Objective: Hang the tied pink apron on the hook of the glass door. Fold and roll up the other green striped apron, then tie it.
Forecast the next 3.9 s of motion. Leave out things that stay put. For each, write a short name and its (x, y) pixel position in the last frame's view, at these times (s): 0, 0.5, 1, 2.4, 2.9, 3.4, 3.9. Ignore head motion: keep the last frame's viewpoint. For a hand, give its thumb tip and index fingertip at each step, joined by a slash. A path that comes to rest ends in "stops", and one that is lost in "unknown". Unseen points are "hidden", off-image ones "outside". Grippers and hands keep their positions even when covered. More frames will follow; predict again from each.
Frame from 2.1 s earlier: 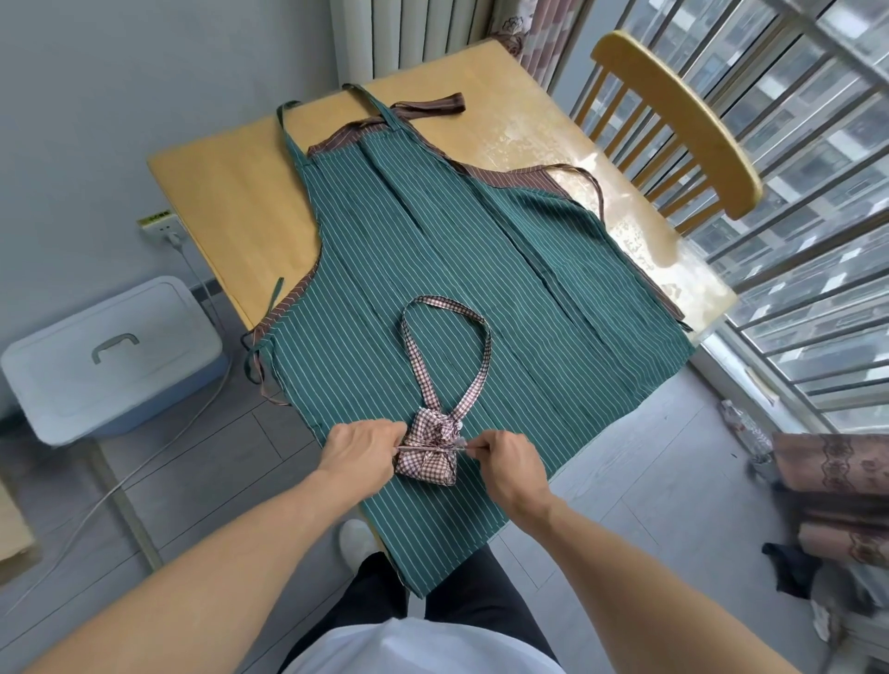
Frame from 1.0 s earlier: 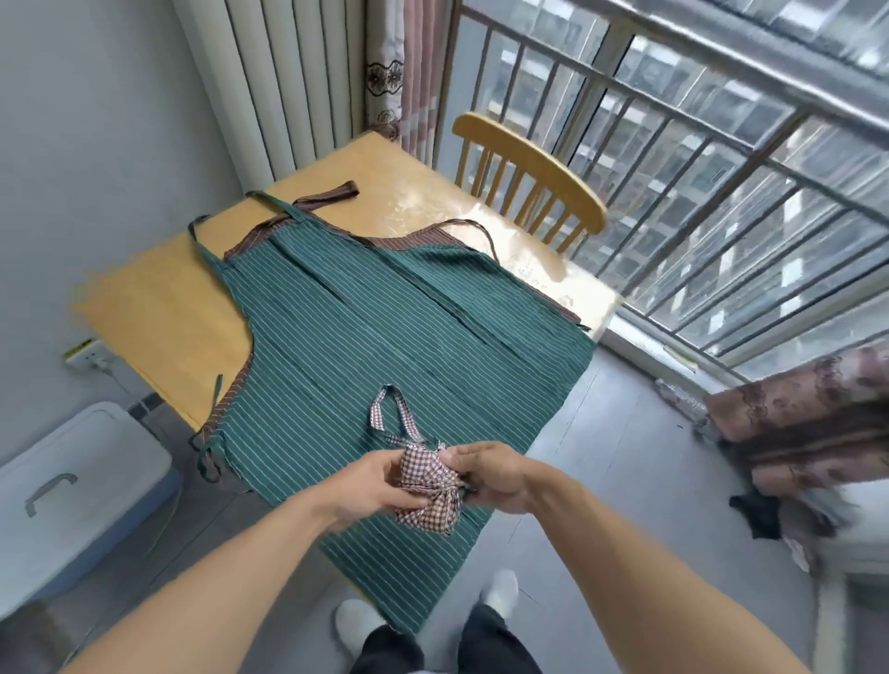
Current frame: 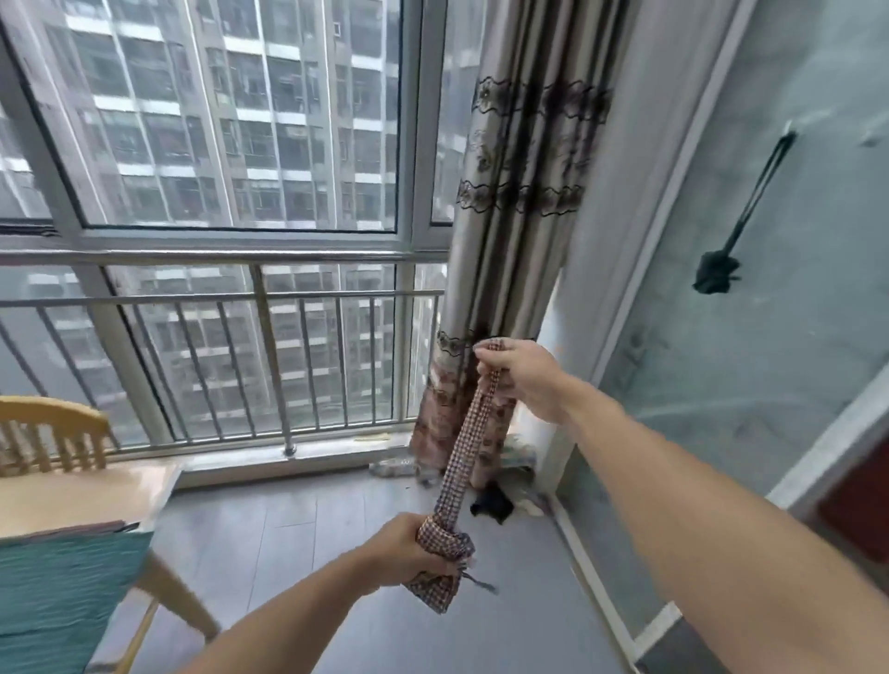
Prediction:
pink checkered apron: (442, 556) (586, 418) (732, 303) (798, 287) (763, 274) hidden hidden
left hand: (456, 582)/(450, 558) (600, 425)/(595, 414) (789, 214)/(776, 209) (861, 163)/(856, 161) (801, 177)/(793, 174) (513, 227)/(500, 227) (21, 443)/outside
right hand: (479, 358)/(473, 360) (658, 244)/(652, 242) (802, 159)/(795, 156) outside (837, 91)/(827, 97) (523, 179)/(519, 182) (20, 354)/(16, 361)

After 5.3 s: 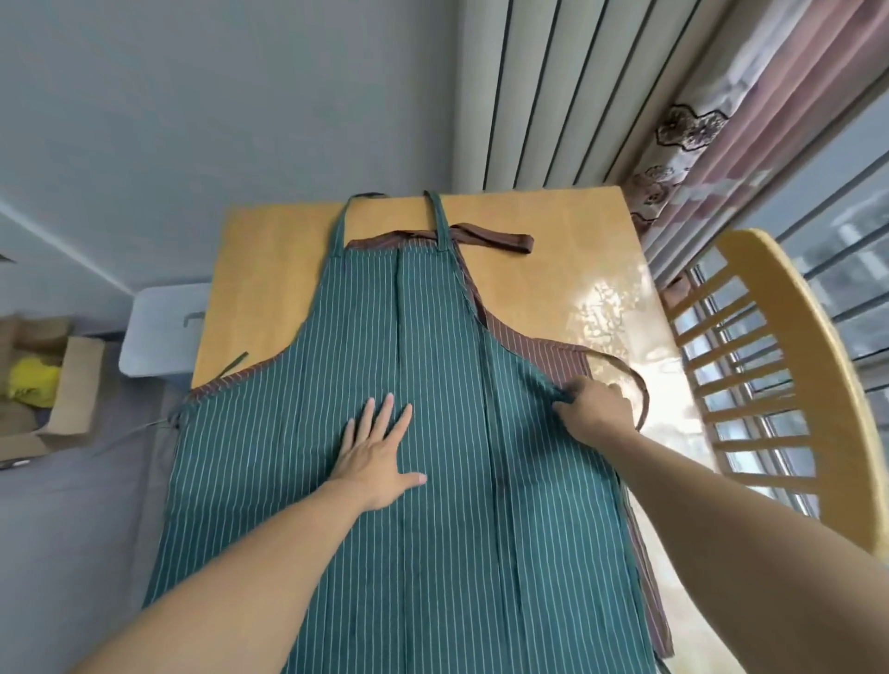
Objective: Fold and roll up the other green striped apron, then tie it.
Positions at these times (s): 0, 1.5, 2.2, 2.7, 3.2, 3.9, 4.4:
green striped apron: (410, 466) (282, 491) (280, 500) (282, 502) (265, 500) (290, 510) (282, 531)
left hand: (426, 474)/(407, 400) (210, 447)/(187, 431) (195, 424)/(208, 430) (192, 479)/(202, 441) (69, 416)/(70, 401) (194, 552)/(163, 544) (165, 594)/(156, 590)
right hand: (558, 400)/(566, 395) (257, 579)/(299, 535) outside (287, 604)/(314, 549) (304, 616)/(333, 563) (343, 653)/(408, 623) outside/(396, 643)

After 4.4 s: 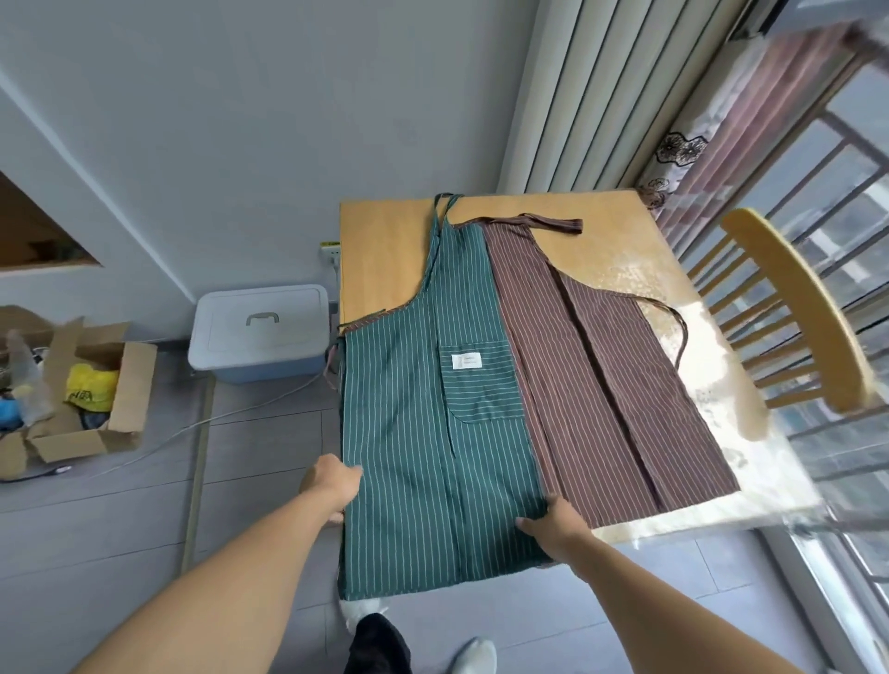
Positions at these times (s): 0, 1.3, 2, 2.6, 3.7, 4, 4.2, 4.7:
green striped apron: (438, 424) (385, 400) (383, 391) (437, 446) (412, 398) (415, 386) (410, 378) (405, 371)
left hand: (355, 471)/(339, 475) (358, 388)/(344, 391) (420, 426)/(424, 419) (455, 499)/(470, 519) (365, 359)/(356, 354) (366, 332)/(347, 320) (370, 321)/(348, 311) (358, 305)/(355, 309)
right hand: (518, 522)/(534, 505) (411, 457)/(444, 437) (414, 536)/(418, 522) (501, 432)/(480, 448) (445, 356)/(471, 334) (453, 367)/(478, 343) (449, 347)/(476, 332) (406, 336)/(430, 347)

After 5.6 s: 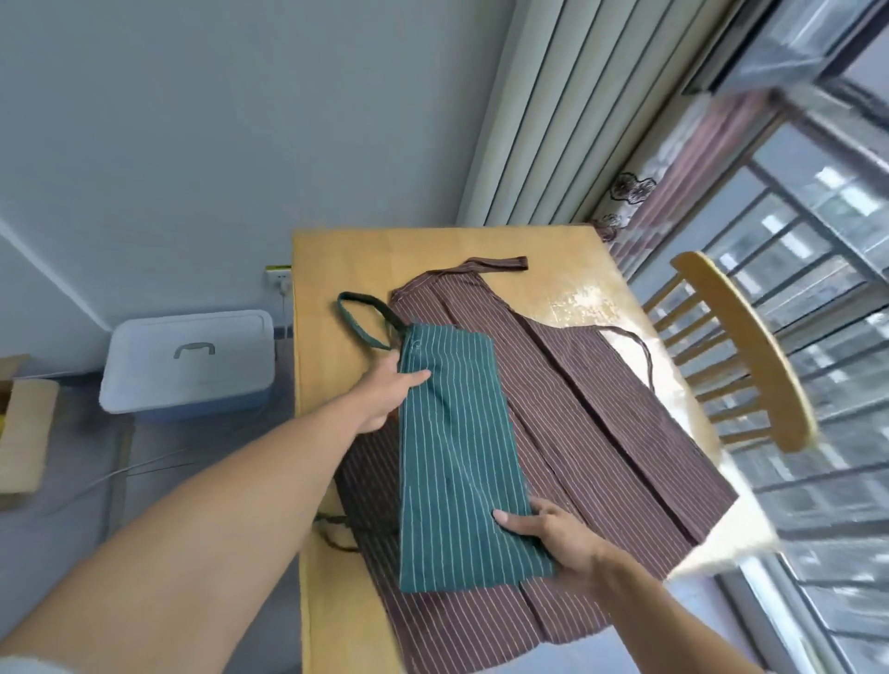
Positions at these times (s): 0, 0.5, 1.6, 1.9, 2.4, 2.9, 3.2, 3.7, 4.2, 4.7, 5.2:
green striped apron: (463, 459) (463, 582) (462, 499) (456, 517) (448, 496) (455, 479) (447, 474) (447, 475) (443, 476) (443, 470) (444, 443)
left hand: (430, 373)/(426, 361) (426, 522)/(409, 482) (490, 278)/(434, 249) (464, 480)/(461, 484) (428, 482)/(442, 486) (437, 466)/(428, 459) (426, 452)/(411, 448) (319, 529)/(333, 533) (307, 485)/(323, 440) (420, 554)/(428, 454) (414, 444)/(415, 441)
right hand: (489, 530)/(506, 506) (499, 668)/(505, 656) (492, 568)/(482, 552) (502, 587)/(496, 594) (500, 502)/(459, 505) (477, 472)/(505, 457) (479, 474)/(495, 453) (483, 474)/(502, 456) (455, 506)/(452, 469) (488, 514)/(462, 464) (474, 455)/(477, 436)

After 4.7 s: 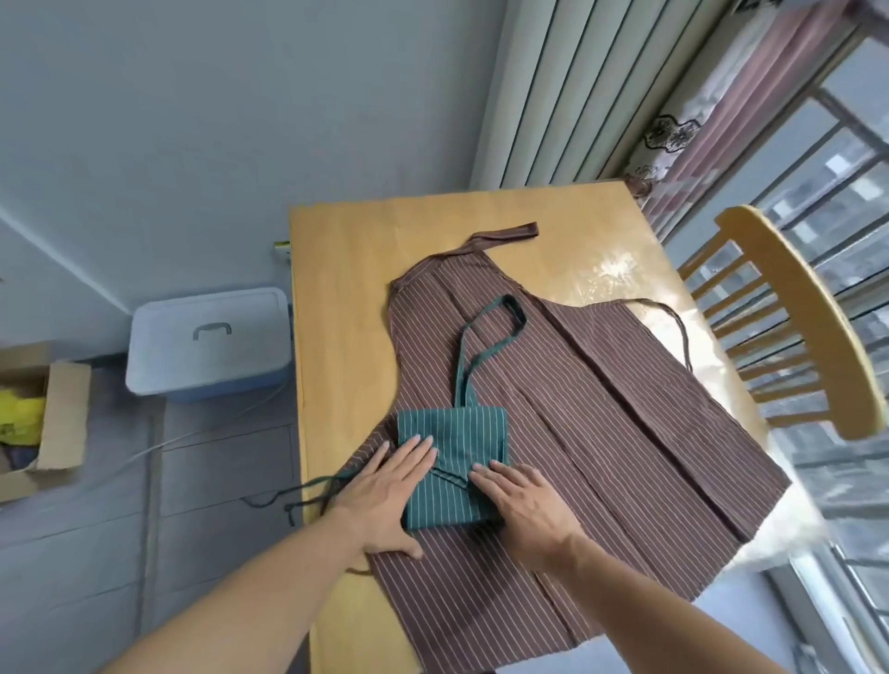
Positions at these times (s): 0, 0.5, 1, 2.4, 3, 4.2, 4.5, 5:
green striped apron: (451, 464) (452, 435) (454, 428) (454, 397) (493, 341) (554, 345) (549, 306) (579, 284)
left hand: (428, 552)/(435, 447) (420, 437)/(421, 433) (410, 421)/(402, 413) (452, 388)/(459, 388) (491, 291)/(494, 333) (556, 384)/(556, 316) (561, 324)/(547, 307) (634, 356)/(566, 312)
right hand: (500, 510)/(472, 458) (485, 448)/(488, 426) (491, 418)/(503, 413) (478, 369)/(474, 350) (485, 368)/(527, 264) (572, 373)/(542, 330) (560, 350)/(545, 316) (595, 305)/(587, 282)

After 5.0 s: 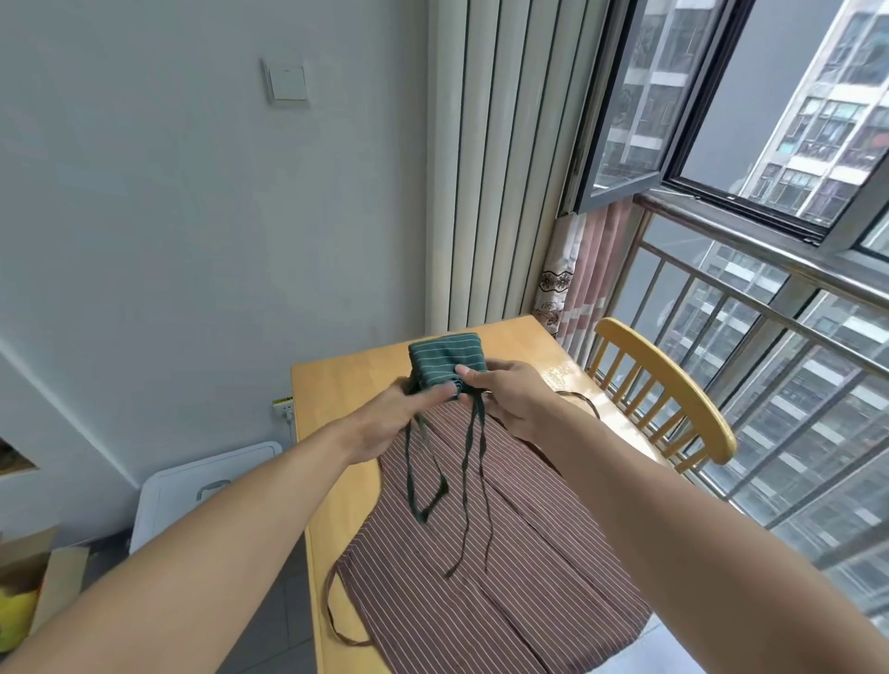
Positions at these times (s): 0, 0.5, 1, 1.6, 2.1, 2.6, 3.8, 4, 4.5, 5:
green striped apron: (447, 364) (426, 366) (431, 361) (466, 394) (472, 373) (450, 346) (447, 349) (455, 376) (439, 460) (414, 495)
left hand: (459, 382)/(450, 381) (437, 366)/(415, 361) (440, 360)/(416, 355) (466, 410)/(464, 372) (474, 388)/(482, 355) (455, 349)/(458, 341) (450, 357)/(457, 356) (459, 401)/(469, 375) (436, 481)/(447, 440) (393, 506)/(421, 459)
right hand: (456, 372)/(460, 366) (464, 406)/(466, 402) (462, 393)/(470, 391) (470, 350)/(469, 347) (484, 367)/(477, 365) (485, 400)/(483, 424) (469, 381)/(475, 403) (487, 407)/(482, 417) (458, 441)/(448, 461) (425, 492)/(424, 487)

